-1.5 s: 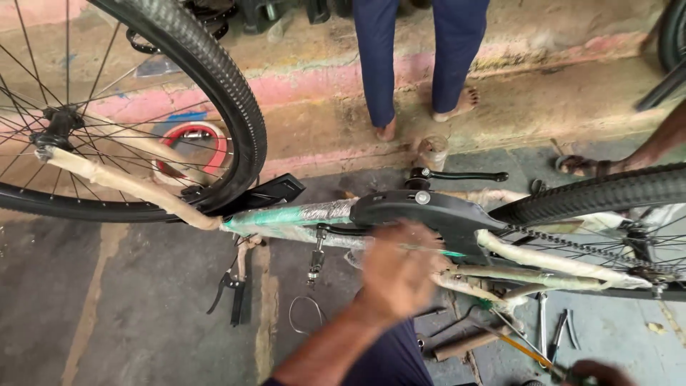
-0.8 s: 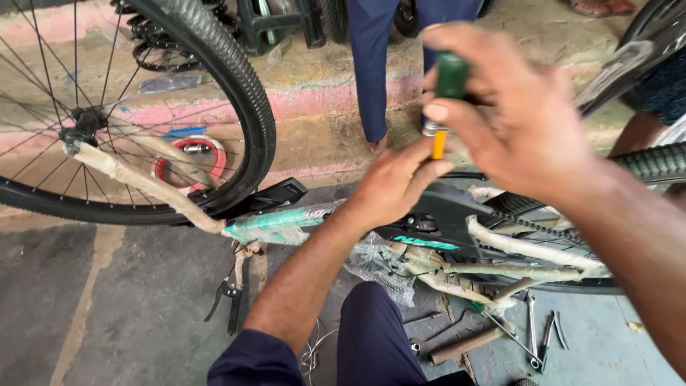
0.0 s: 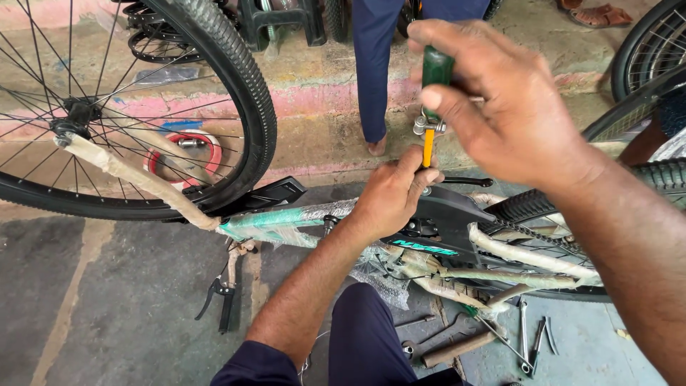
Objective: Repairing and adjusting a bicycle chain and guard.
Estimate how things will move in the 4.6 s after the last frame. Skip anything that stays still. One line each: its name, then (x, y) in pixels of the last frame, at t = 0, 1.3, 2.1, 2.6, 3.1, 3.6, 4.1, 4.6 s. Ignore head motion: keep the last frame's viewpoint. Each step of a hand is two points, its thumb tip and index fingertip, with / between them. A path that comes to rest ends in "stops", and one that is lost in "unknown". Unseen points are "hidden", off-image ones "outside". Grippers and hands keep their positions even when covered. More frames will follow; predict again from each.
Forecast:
green-handled screwdriver with yellow shaft: (432, 116) (439, 119) (441, 149) (437, 158) (444, 128) (451, 150) (451, 133) (450, 130)
left hand: (432, 172)/(428, 162) (436, 177)/(429, 166) (439, 187)/(429, 171) (439, 186)/(428, 173) (433, 189)/(429, 169) (438, 188)/(431, 172) stops
right hand: (429, 97)/(422, 34) (432, 95)/(443, 35) (461, 42)/(439, 68) (458, 47)/(446, 59) (445, 75)/(430, 77) (466, 83)/(458, 87) (486, 79)/(444, 105) (491, 58)/(451, 95)

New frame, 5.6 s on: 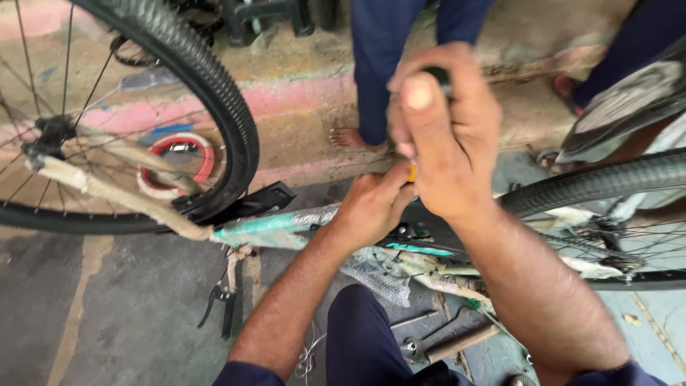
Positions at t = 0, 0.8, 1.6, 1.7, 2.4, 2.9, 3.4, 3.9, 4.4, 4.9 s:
green-handled screwdriver with yellow shaft: (416, 163) (413, 163) (422, 163) (412, 168) (422, 142) (405, 142) (491, 224) (371, 264) (323, 280) (308, 242)
left hand: (417, 191)/(418, 165) (419, 192)/(418, 161) (419, 188)/(416, 161) (417, 185)/(416, 161) (431, 208)/(412, 182) (429, 210)/(408, 189) (423, 260)/(418, 243) (390, 313)/(383, 304) (307, 292)/(310, 285) (284, 252)/(283, 247)
right hand: (420, 85)/(406, 91) (414, 102)/(390, 99) (441, 108)/(425, 107) (436, 114)/(419, 109) (468, 68)/(425, 107) (441, 94)/(405, 102) (606, 192)/(541, 189) (393, 318)/(392, 309) (348, 258)/(339, 262) (338, 229)/(334, 227)

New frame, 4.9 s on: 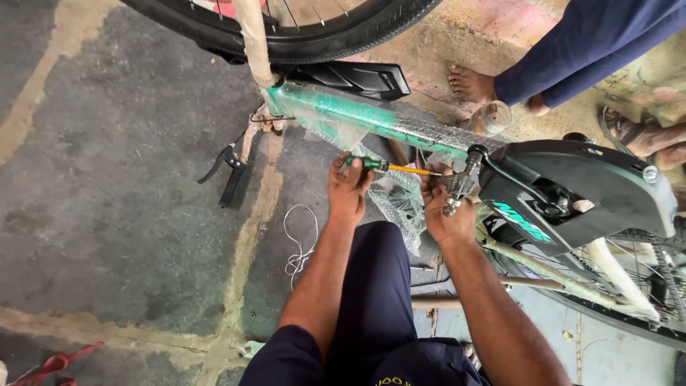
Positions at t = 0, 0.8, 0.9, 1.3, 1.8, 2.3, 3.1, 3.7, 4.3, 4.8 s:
left hand: (356, 163)/(351, 156) (359, 154)/(354, 153) (356, 152)/(355, 153) (354, 150)/(354, 155) stops

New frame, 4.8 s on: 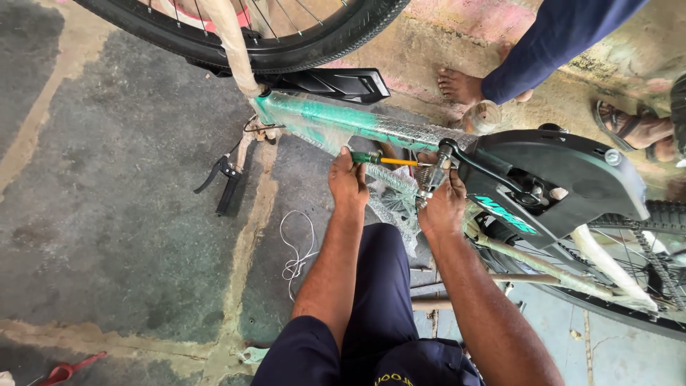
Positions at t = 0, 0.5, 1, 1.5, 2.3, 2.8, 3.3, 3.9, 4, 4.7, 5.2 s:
green-handled screwdriver with yellow shaft: (381, 160) (382, 159) (384, 159) (385, 163) (394, 167) (407, 175) (410, 170) (399, 163) (400, 172) (413, 164) (414, 166)
left hand: (343, 153)/(347, 152) (344, 155)/(351, 150) (348, 154)/(352, 153) (355, 152)/(357, 155) (378, 161)/(381, 163) (404, 170)/(391, 186) (406, 170)/(398, 160) (413, 171)/(402, 159) (412, 175)/(402, 165) (411, 166)/(401, 164) (411, 166)/(401, 167)
right hand: (443, 164)/(434, 158) (452, 162)/(437, 156) (454, 165)/(437, 158) (452, 166)/(439, 158) (589, 175)/(613, 149) (551, 171)/(573, 166) (548, 168)/(576, 166) (541, 157)/(571, 155) (543, 160)/(575, 153) (539, 158)/(579, 152) (536, 158)/(576, 156)

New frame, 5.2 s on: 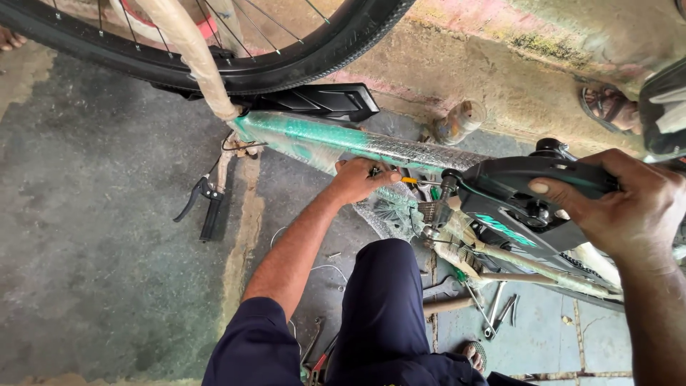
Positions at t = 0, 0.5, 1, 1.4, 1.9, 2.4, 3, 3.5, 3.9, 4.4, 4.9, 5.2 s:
green-handled screwdriver with yellow shaft: (400, 179) (398, 176) (389, 186) (401, 182) (406, 179) (383, 177) (393, 176) (391, 175) (391, 179) (381, 174) (385, 177) (387, 175)
teal bicycle with black chain guard: (480, 193) (479, 194) (484, 196) (480, 194) (485, 190) (485, 190) (485, 190) (482, 191) (481, 190) (494, 189) (488, 182) (485, 189)
left hand: (397, 181)/(386, 180) (398, 181)/(385, 178) (403, 188)/(389, 180) (405, 180)/(394, 191) (406, 178)/(397, 186) (388, 165)/(373, 178) (391, 180)/(368, 180) (401, 181)/(390, 162) (393, 180)/(377, 177) (397, 180)/(382, 168) (391, 173)/(376, 183) (399, 176)/(389, 168)
right hand: (538, 181)/(579, 175) (542, 182)/(585, 171) (549, 183)/(588, 174) (548, 185)/(588, 173) (442, 188)/(433, 178) (450, 181)/(435, 172) (601, 174)/(589, 185) (631, 175)/(609, 205) (617, 165)/(608, 202) (618, 153)/(608, 187) (614, 156)/(608, 190) (621, 159)/(612, 194)

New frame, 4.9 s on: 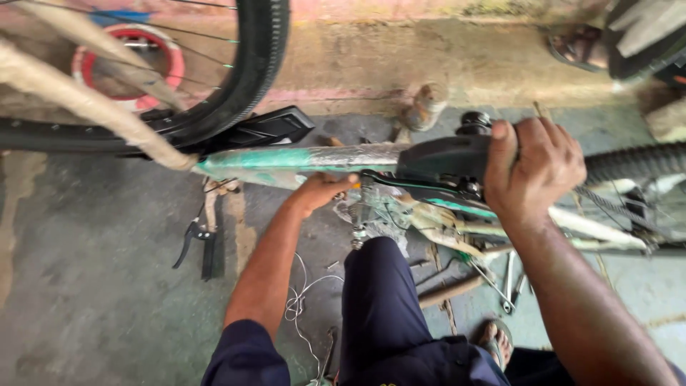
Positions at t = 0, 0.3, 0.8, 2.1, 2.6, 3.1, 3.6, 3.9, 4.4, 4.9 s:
green-handled screwdriver with yellow shaft: (352, 184) (348, 184) (349, 189) (404, 269) hidden hidden hidden hidden hidden hidden
teal bicycle with black chain guard: (413, 174) (414, 180) (419, 182) (470, 160) (497, 182) (423, 198) (436, 197) (461, 200) (496, 222) (486, 220)
black crank arm with metal pedal spindle: (366, 193) (366, 193) (366, 193) (353, 193) (363, 203) (311, 213) (499, 210) (375, 221) (454, 264) (454, 264)
left hand: (352, 181)/(344, 193) (355, 183)/(349, 177) (357, 187)/(346, 189) (345, 212)/(342, 207) (357, 230)/(341, 196) (318, 254)/(313, 230) (483, 232)/(484, 244) (381, 247)/(360, 253) (600, 206)/(572, 152) (580, 208)/(567, 160)
right hand: (502, 124)/(516, 155) (511, 125)/(525, 157) (517, 136)/(536, 166) (482, 146)/(523, 120) (512, 266)/(542, 238) (545, 262)/(538, 257) (554, 263)/(560, 259) (531, 271)/(530, 266) (528, 263)/(554, 220) (513, 254)/(533, 215)

